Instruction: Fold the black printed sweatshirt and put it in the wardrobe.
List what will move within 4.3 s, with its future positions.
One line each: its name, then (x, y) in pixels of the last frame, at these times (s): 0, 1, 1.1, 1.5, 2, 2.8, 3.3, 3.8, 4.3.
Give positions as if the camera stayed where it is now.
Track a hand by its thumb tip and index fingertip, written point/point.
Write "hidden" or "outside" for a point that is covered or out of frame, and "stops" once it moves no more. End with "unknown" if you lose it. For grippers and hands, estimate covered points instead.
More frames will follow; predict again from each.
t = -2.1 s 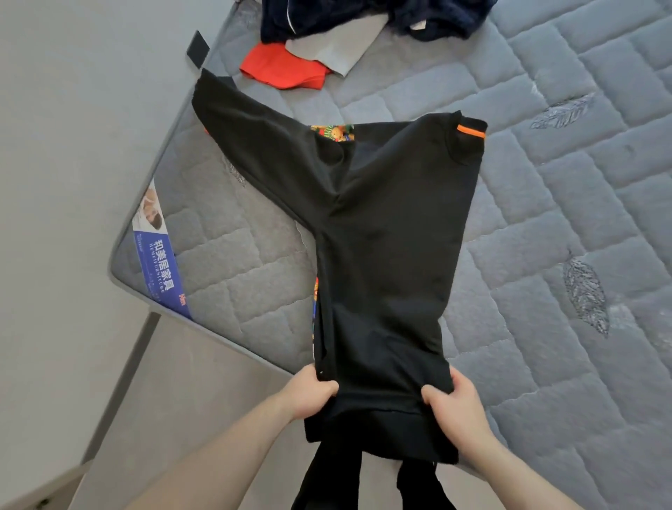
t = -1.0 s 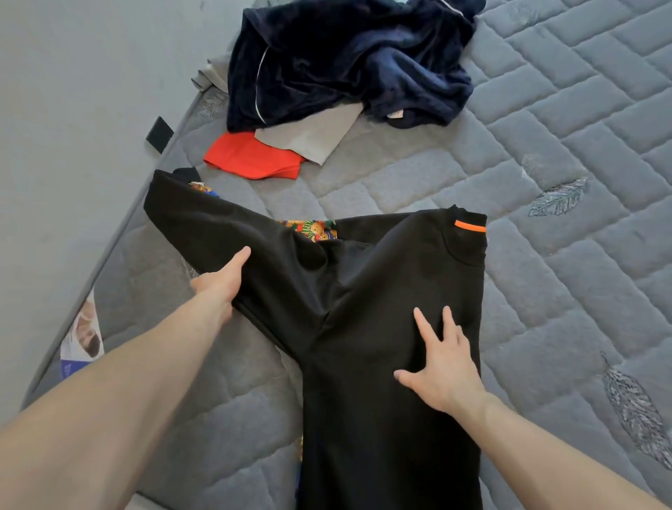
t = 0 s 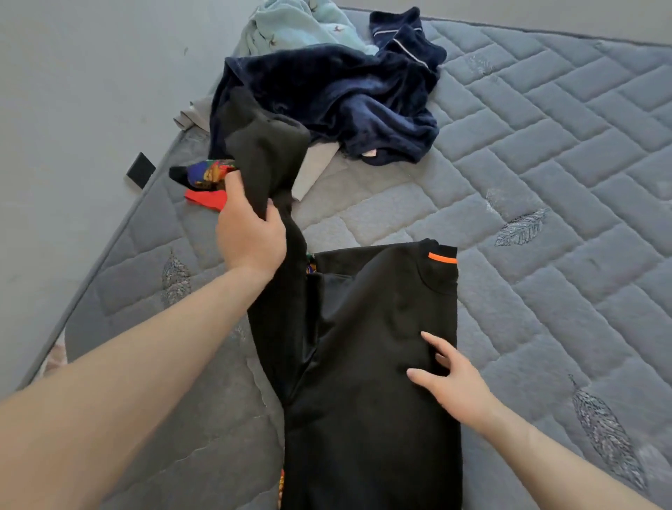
black sweatshirt with teddy bear print: (362, 363) (383, 369) (378, 364) (367, 358) (367, 357) (375, 464) (383, 496) (385, 457) (378, 385)
left hand: (269, 198)/(251, 172) (349, 308)/(316, 263) (349, 317)/(314, 271) (357, 331)/(313, 280) (356, 328)/(310, 279) outside outside outside (311, 430)/(313, 348)
right hand: (409, 369)/(420, 330) (400, 315)/(424, 270) (392, 317)/(419, 280) (374, 330)/(418, 291) (372, 329)/(413, 291) outside/(472, 501) outside outside (465, 358)/(460, 380)

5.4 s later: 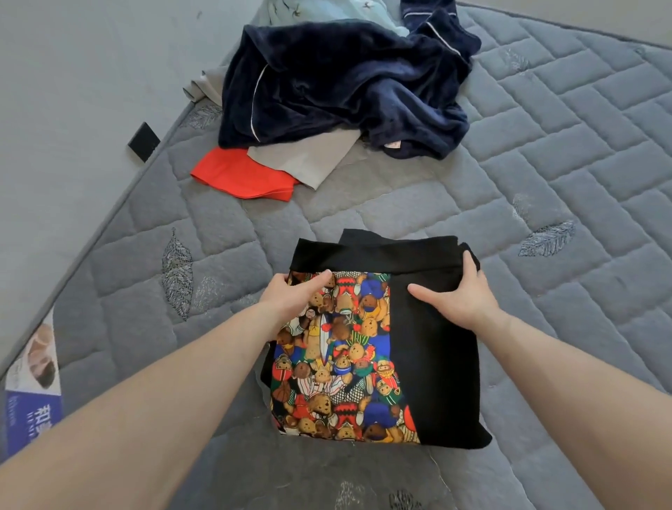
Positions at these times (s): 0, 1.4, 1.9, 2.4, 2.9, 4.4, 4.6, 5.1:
black sweatshirt with teddy bear print: (378, 345) (387, 383) (388, 419) (401, 476) outside (399, 460) (392, 453) (406, 454)
left hand: (333, 269)/(295, 281) (347, 309)/(339, 251) (357, 361)/(365, 327) (345, 446)/(381, 402) outside/(381, 501) (427, 359)/(403, 360) (418, 350)/(390, 300) (409, 349)/(411, 350)
right hand: (408, 287)/(466, 252) (435, 318)/(454, 259) (450, 367)/(445, 342) (503, 464)/(482, 424) outside (480, 436)/(478, 437) (469, 438)/(476, 435) (482, 439)/(470, 444)

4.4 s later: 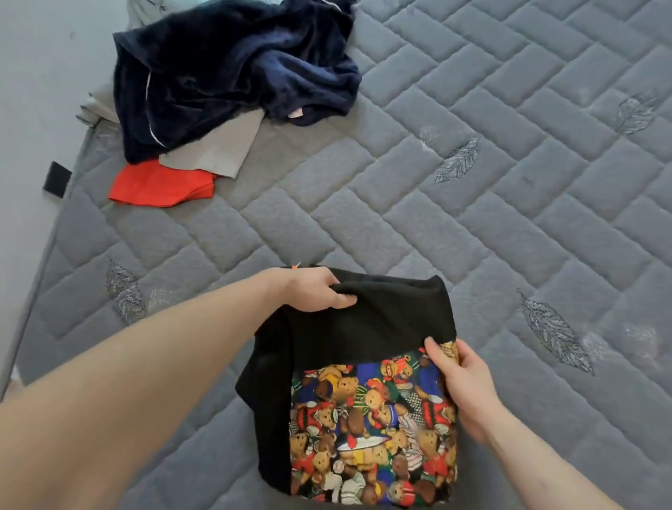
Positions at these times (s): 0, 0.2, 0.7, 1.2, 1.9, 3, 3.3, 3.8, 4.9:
black sweatshirt with teddy bear print: (357, 387) (351, 384) (360, 380) (364, 383) (292, 362) (268, 368) (274, 356) (277, 359) (285, 381)
left hand: (358, 296)/(344, 305) (347, 290)/(321, 257) (336, 291)/(342, 293) (339, 296)/(344, 262) (279, 430)/(284, 409) (249, 427)/(247, 454) (238, 412)/(237, 417) (199, 378)/(233, 389) (267, 297)/(265, 337)
right hand: (418, 346)/(424, 349) (412, 351)/(426, 349) (426, 348)/(421, 357) (427, 357)/(429, 345) (264, 366)/(260, 317) (262, 329)/(273, 263) (258, 299)/(289, 246) (294, 310)/(311, 311) (286, 304)/(305, 318)

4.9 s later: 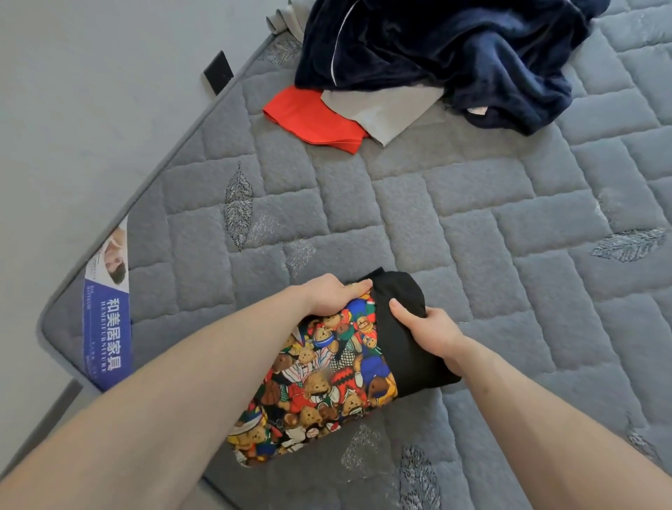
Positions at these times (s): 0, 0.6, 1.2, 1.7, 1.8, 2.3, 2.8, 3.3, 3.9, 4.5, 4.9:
black sweatshirt with teddy bear print: (352, 368) (335, 369) outside hidden hidden hidden hidden hidden hidden hidden hidden
left hand: (373, 281)/(348, 315) (293, 367)/(264, 347) (375, 493)/(338, 390) unknown
right hand: (389, 298)/(394, 319) (393, 317)/(404, 311) outside unknown

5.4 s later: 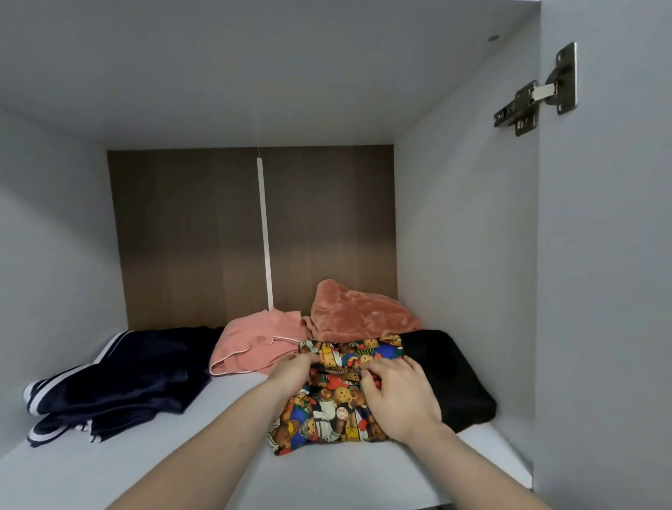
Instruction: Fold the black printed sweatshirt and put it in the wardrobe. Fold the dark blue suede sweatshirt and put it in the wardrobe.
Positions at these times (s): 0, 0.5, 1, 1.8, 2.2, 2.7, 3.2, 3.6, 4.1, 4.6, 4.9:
black sweatshirt with teddy bear print: (383, 387) (384, 374) (384, 380) (368, 389) (366, 399) (366, 399) hidden hidden hidden hidden hidden
left hand: (321, 354)/(310, 365) (336, 420)/(323, 362) (333, 429)/(309, 368) (318, 461)/(295, 401) outside/(246, 494) outside unknown
right hand: (365, 367)/(357, 363) (363, 362)/(358, 362) (361, 382)/(359, 360) (358, 430)/(378, 380) (354, 480)/(368, 436) outside unknown

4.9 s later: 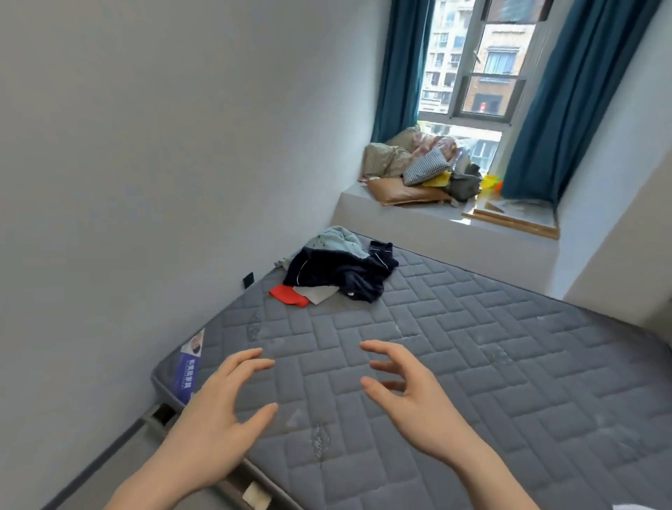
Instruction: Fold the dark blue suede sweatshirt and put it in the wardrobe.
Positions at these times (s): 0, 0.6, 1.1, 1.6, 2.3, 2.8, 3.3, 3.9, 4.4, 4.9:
dark blue suede sweatshirt: (341, 271) (341, 271) (341, 271) (341, 271) (341, 271) (337, 271) (336, 275) (326, 315) (310, 360) (295, 376)
left hand: (274, 407)/(275, 369) (180, 323)/(189, 300) (236, 302)/(238, 289) (267, 318)/(267, 308) (289, 330)/(266, 311) (290, 328)/(265, 310) (290, 328)/(266, 310) (288, 329)/(268, 310) (304, 347)/(312, 328) (258, 341)/(264, 337)
right hand: (363, 379)/(359, 347) (252, 322)/(254, 299) (299, 300)/(301, 283) (313, 316)/(320, 304) (318, 304)/(330, 293) (331, 284)/(339, 267) (331, 290)/(333, 290) (306, 340)/(312, 344) (293, 389)/(296, 390) (306, 404)/(309, 396)

